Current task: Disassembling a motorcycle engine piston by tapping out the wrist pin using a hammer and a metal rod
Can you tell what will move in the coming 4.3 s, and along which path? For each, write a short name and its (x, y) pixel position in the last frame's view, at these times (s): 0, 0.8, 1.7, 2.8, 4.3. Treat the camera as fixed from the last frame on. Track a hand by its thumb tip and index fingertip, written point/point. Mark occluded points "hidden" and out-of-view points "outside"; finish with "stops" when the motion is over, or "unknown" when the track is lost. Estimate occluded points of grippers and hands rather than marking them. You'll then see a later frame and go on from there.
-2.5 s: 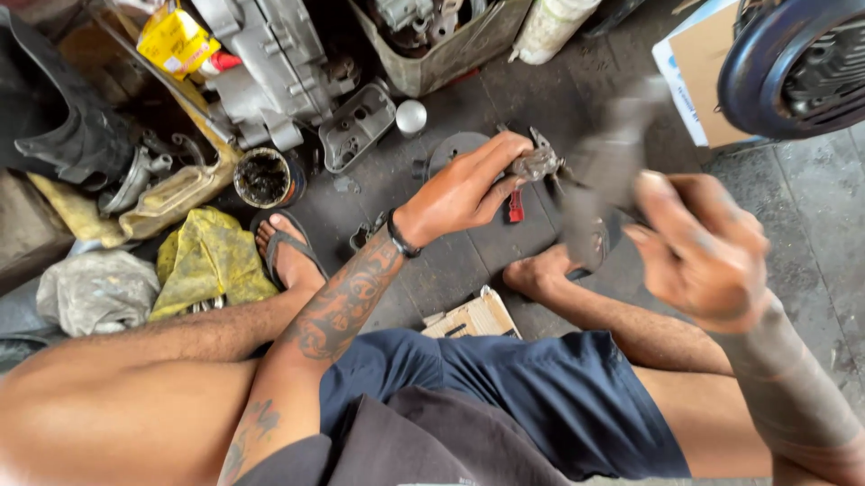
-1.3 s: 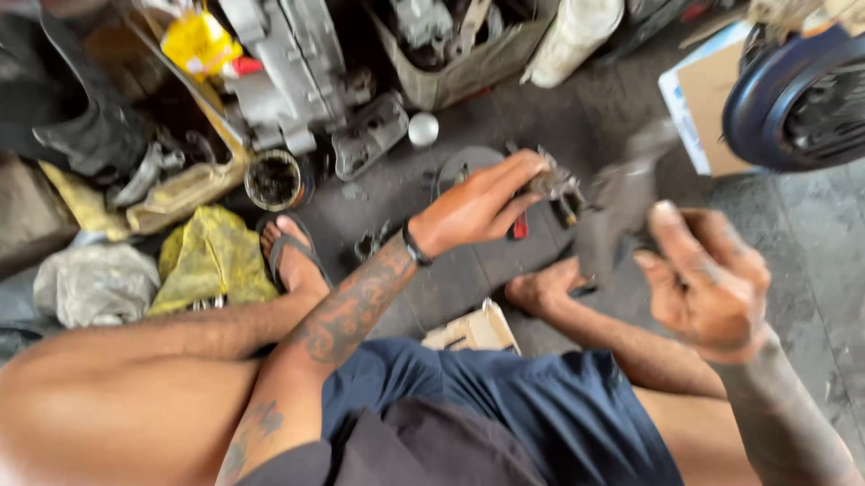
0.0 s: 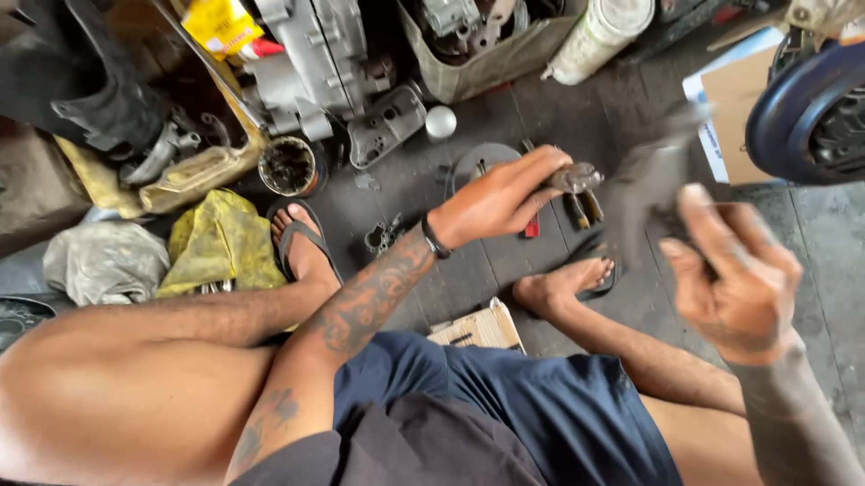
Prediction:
claw hammer: (649, 182) (606, 188) (606, 187) (716, 159) (751, 149)
long metal rod with a screwdriver handle: (573, 178) (559, 184) (566, 178) (562, 172) (526, 127)
left hand: (555, 194)/(571, 166) (554, 193)/(568, 163) (548, 197)/(562, 170) (545, 195)/(557, 166) (533, 153)/(540, 118)
right hand: (660, 234)/(665, 191) (650, 235)/(655, 191) (650, 236)/(654, 194) (695, 221)/(712, 172) (740, 197)/(774, 154)

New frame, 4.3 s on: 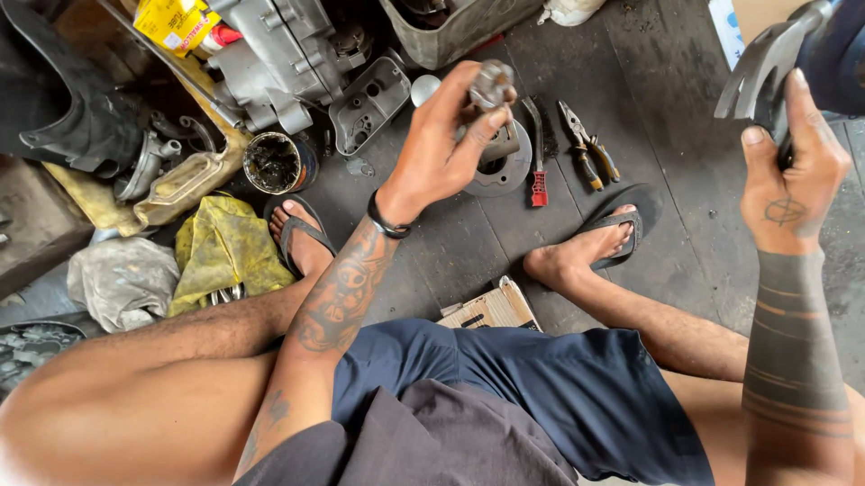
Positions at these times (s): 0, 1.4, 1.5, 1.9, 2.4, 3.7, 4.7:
claw hammer: (768, 70) (648, 215) stops
long metal rod with a screwdriver handle: (491, 86) (282, 91) (278, 116) (280, 153) (303, 149) (339, 131) (355, 181)
metal piston with wrist pin: (497, 140) (490, 191) (495, 213) (501, 226) (503, 224) (513, 210) (620, 137)
left hand: (502, 115)/(505, 74) (192, 53)/(210, 29) (186, 95)/(208, 67) (190, 128)/(230, 124) (197, 108)/(262, 127) (279, 71)/(294, 109) (400, 173)/(403, 154)
right hand: (754, 130)/(791, 75) (508, 258)/(518, 122) (479, 258)/(499, 161) (474, 255)/(506, 179) (479, 247)/(501, 186) (513, 223)/(509, 184) (682, 112)/(611, 127)

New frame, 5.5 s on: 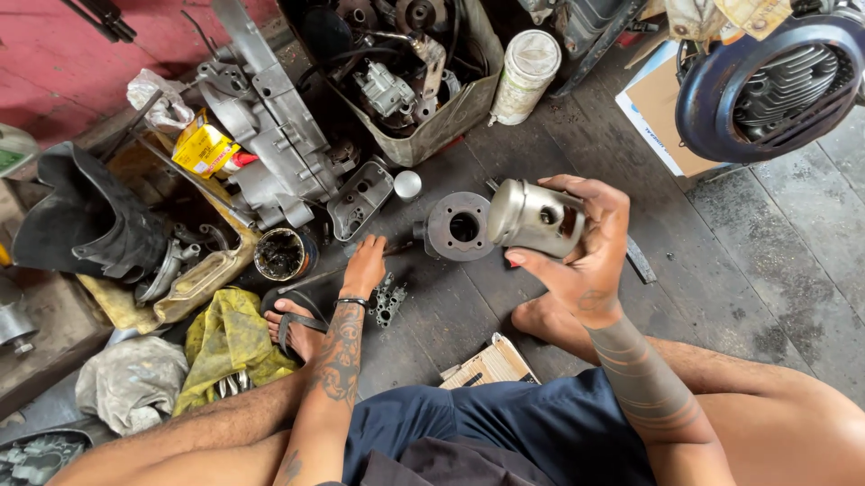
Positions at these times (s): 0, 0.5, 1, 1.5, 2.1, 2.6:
long metal rod with a screwdriver handle: (338, 270) (348, 263) (351, 252) (346, 281) stops
metal piston with wrist pin: (537, 220) (498, 244) (554, 255) (521, 198) (429, 259) (380, 292)
left hand: (379, 260)/(381, 246) (377, 254)/(380, 244) (381, 242)/(375, 233) (254, 238)/(240, 216) (67, 459)/(31, 433) (95, 351)/(74, 326)
right hand: (499, 259)/(568, 190) (468, 273)/(527, 215) (538, 277)/(552, 205) (513, 218)/(532, 169) (424, 261)/(420, 255) (390, 296)/(369, 273)

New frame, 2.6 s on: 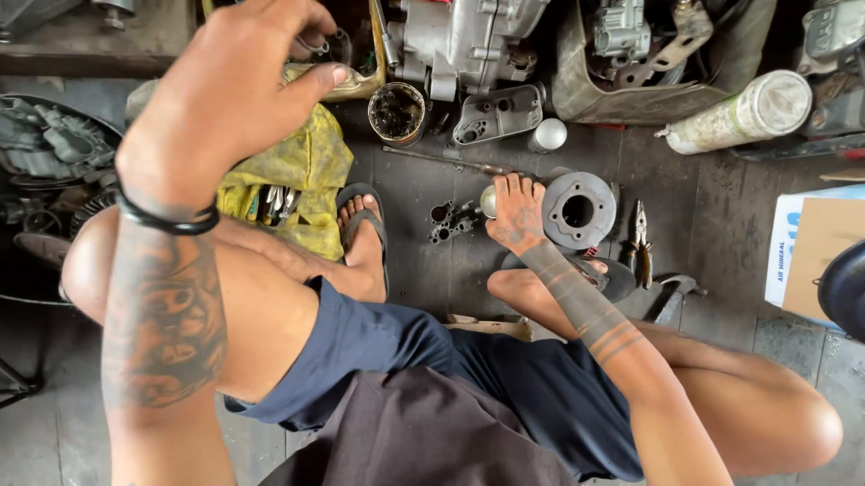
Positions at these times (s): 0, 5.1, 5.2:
metal piston with wrist pin: (492, 203) (501, 173) (501, 173)
left hand: (328, 78)/(325, 35) (318, 87)/(305, 64) (314, 83)/(298, 63)

